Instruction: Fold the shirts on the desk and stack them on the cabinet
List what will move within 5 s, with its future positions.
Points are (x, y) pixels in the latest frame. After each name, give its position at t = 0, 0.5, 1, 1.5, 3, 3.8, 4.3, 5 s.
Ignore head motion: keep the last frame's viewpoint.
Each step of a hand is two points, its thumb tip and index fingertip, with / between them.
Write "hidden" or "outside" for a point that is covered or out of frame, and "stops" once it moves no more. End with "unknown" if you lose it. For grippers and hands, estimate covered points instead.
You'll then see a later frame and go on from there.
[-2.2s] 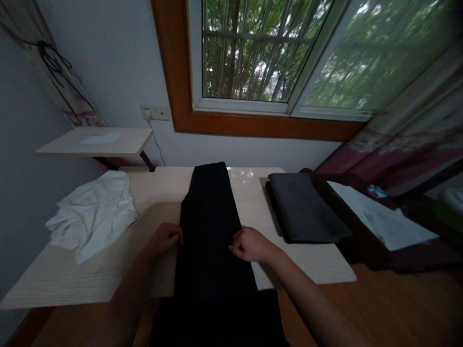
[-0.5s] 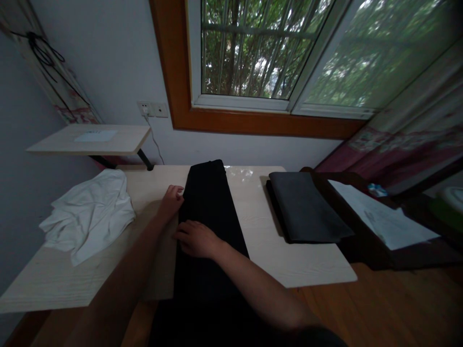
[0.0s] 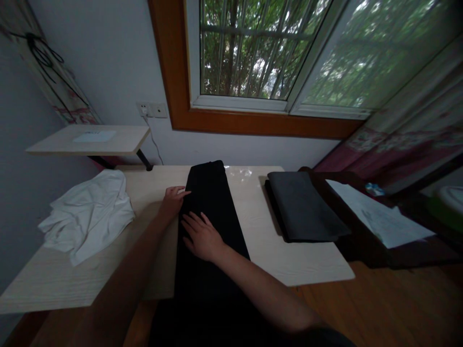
left hand: (181, 198)/(191, 192) (190, 201)/(195, 194) (188, 218)/(197, 205) (196, 216)/(198, 209) (206, 229)/(209, 219) (208, 197)/(208, 186) (199, 193)/(197, 182) (197, 191)/(196, 180)
right hand: (184, 240)/(181, 223) (196, 246)/(185, 235) (221, 220)/(218, 205) (224, 225)/(222, 215) unknown

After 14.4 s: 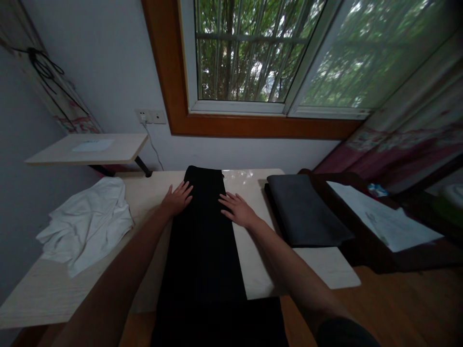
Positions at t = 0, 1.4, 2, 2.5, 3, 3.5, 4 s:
black trousers: (204, 234) (207, 236) (206, 226) (204, 226) (207, 242) stops
left hand: (190, 197)/(192, 187) (172, 247)/(190, 235) (173, 255)/(184, 250) (176, 226)/(171, 212) (179, 250)/(177, 219) (179, 216)/(181, 216) (184, 224)/(176, 204)
right hand: (222, 212)/(218, 200) (235, 238)/(224, 231) (236, 244)/(233, 245) (228, 220)/(231, 203) (236, 249)/(227, 217) (228, 212)/(227, 214) (229, 215)/(228, 202)

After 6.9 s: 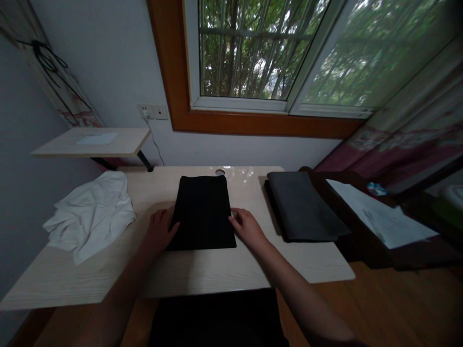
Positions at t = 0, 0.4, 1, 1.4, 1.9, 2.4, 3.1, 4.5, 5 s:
black trousers: (203, 213) (202, 213) (203, 215) (204, 218) (204, 219) (204, 219) (203, 219) (204, 235) (204, 233)
left hand: (178, 222)/(176, 207) (176, 245)/(174, 223) (174, 240)/(163, 218) (171, 244)/(181, 228) (197, 228)/(199, 214) (179, 226)/(183, 212) (164, 224)/(172, 211) (170, 224)/(176, 221) (178, 199)/(178, 193)
right hand: (231, 218)/(229, 208) (229, 241)/(227, 222) (235, 237)/(234, 224) (238, 236)/(233, 222) (206, 227)/(206, 212) (226, 226)/(224, 211) (240, 218)/(233, 215) (233, 226)/(229, 226) (230, 212)/(226, 202)

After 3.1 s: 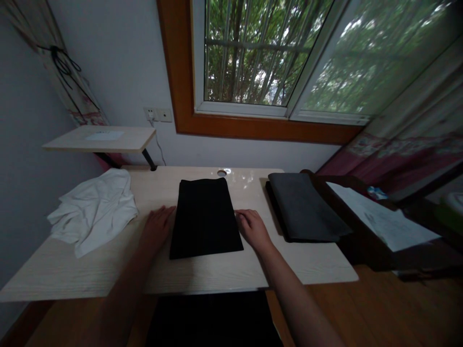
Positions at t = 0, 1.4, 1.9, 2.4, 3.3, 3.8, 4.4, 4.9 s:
black trousers: (205, 217) (206, 232) stops
left hand: (166, 221)/(174, 208) (172, 220)/(178, 218) (181, 197)/(180, 191) (182, 195)/(179, 184) (180, 192)/(177, 184) (178, 194)/(177, 185) (192, 199)/(195, 191) (183, 197)/(183, 188)
right hand: (242, 216)/(235, 213) (235, 224)/(230, 224) (232, 211)/(228, 201) (228, 196)/(224, 192) (231, 194)/(225, 193) (231, 193)/(226, 191) (220, 201)/(218, 192) (228, 196)/(226, 189)

